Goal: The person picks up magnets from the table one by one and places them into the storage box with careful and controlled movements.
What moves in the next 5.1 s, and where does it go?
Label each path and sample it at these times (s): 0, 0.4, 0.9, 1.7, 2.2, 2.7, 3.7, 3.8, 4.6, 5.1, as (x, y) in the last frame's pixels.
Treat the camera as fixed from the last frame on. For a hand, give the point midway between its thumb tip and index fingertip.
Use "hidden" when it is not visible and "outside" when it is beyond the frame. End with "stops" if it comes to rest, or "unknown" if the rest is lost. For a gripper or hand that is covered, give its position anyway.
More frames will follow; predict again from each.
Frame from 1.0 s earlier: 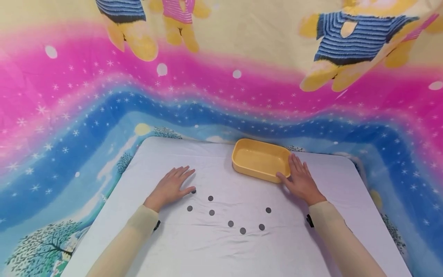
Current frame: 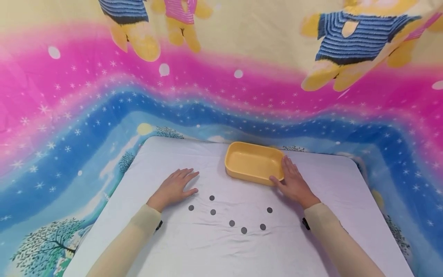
small dark round magnet: (195, 190) (195, 190) (195, 190) (195, 190) (195, 190) (200, 184) (225, 165) (226, 165) (234, 166) (237, 168)
left hand: (199, 182) (200, 184) (199, 189) (196, 192) (197, 193) (201, 185) (228, 167) (228, 166) (236, 166) (240, 168)

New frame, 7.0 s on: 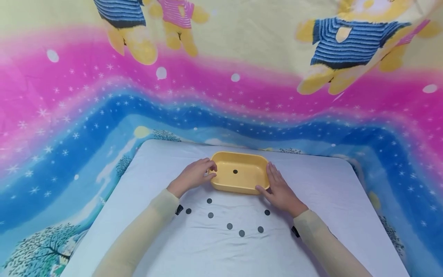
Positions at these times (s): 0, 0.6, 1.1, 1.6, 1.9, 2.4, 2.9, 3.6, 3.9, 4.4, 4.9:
small dark round magnet: (188, 211) (188, 211) (188, 211) (188, 211) (188, 211) (189, 210) (189, 210) (198, 187) (205, 178) (216, 170) (223, 167)
left hand: (217, 175) (197, 193) (192, 207) (192, 211) (191, 212) (191, 213) (192, 211) (201, 187) (207, 178) (219, 169) (227, 166)

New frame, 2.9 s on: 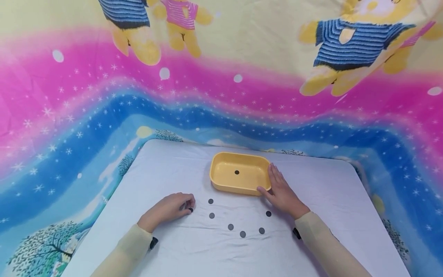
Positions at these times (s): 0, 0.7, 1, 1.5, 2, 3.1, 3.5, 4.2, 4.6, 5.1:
small dark round magnet: (190, 210) (200, 187) (207, 178) (218, 170) (225, 167) (230, 171) stops
left hand: (193, 211) (202, 187) (209, 179) (220, 170) (229, 167) (233, 170) (233, 170) (232, 168) (229, 169) (220, 171)

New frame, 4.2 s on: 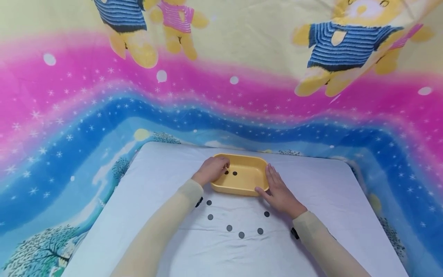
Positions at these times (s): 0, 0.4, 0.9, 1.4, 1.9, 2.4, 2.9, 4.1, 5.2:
left hand: (230, 169) (227, 170) (217, 172) (209, 178) (207, 190) (210, 199) (211, 202) (211, 204) (208, 200)

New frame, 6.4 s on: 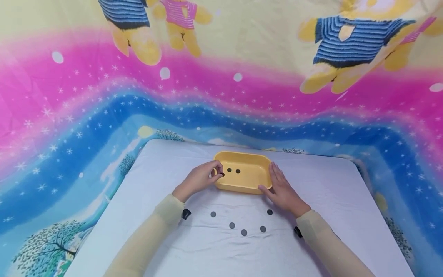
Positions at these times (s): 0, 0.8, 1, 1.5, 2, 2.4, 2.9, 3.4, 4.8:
small dark round magnet: (222, 175) (231, 175) (233, 175) (237, 177) stops
left hand: (224, 176) (234, 176) (235, 176) (239, 176) (241, 177) (241, 178) (241, 178) (241, 177) (230, 179)

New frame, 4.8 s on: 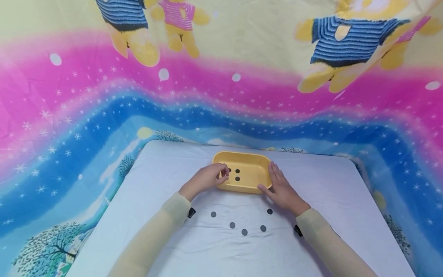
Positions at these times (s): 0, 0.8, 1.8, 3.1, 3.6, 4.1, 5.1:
small dark round magnet: (213, 214) (213, 214) (213, 214) (212, 214) (213, 214) (213, 214) (214, 196)
left hand: (230, 179) (220, 195) (218, 210) (216, 216) (215, 216) (215, 215) (217, 196)

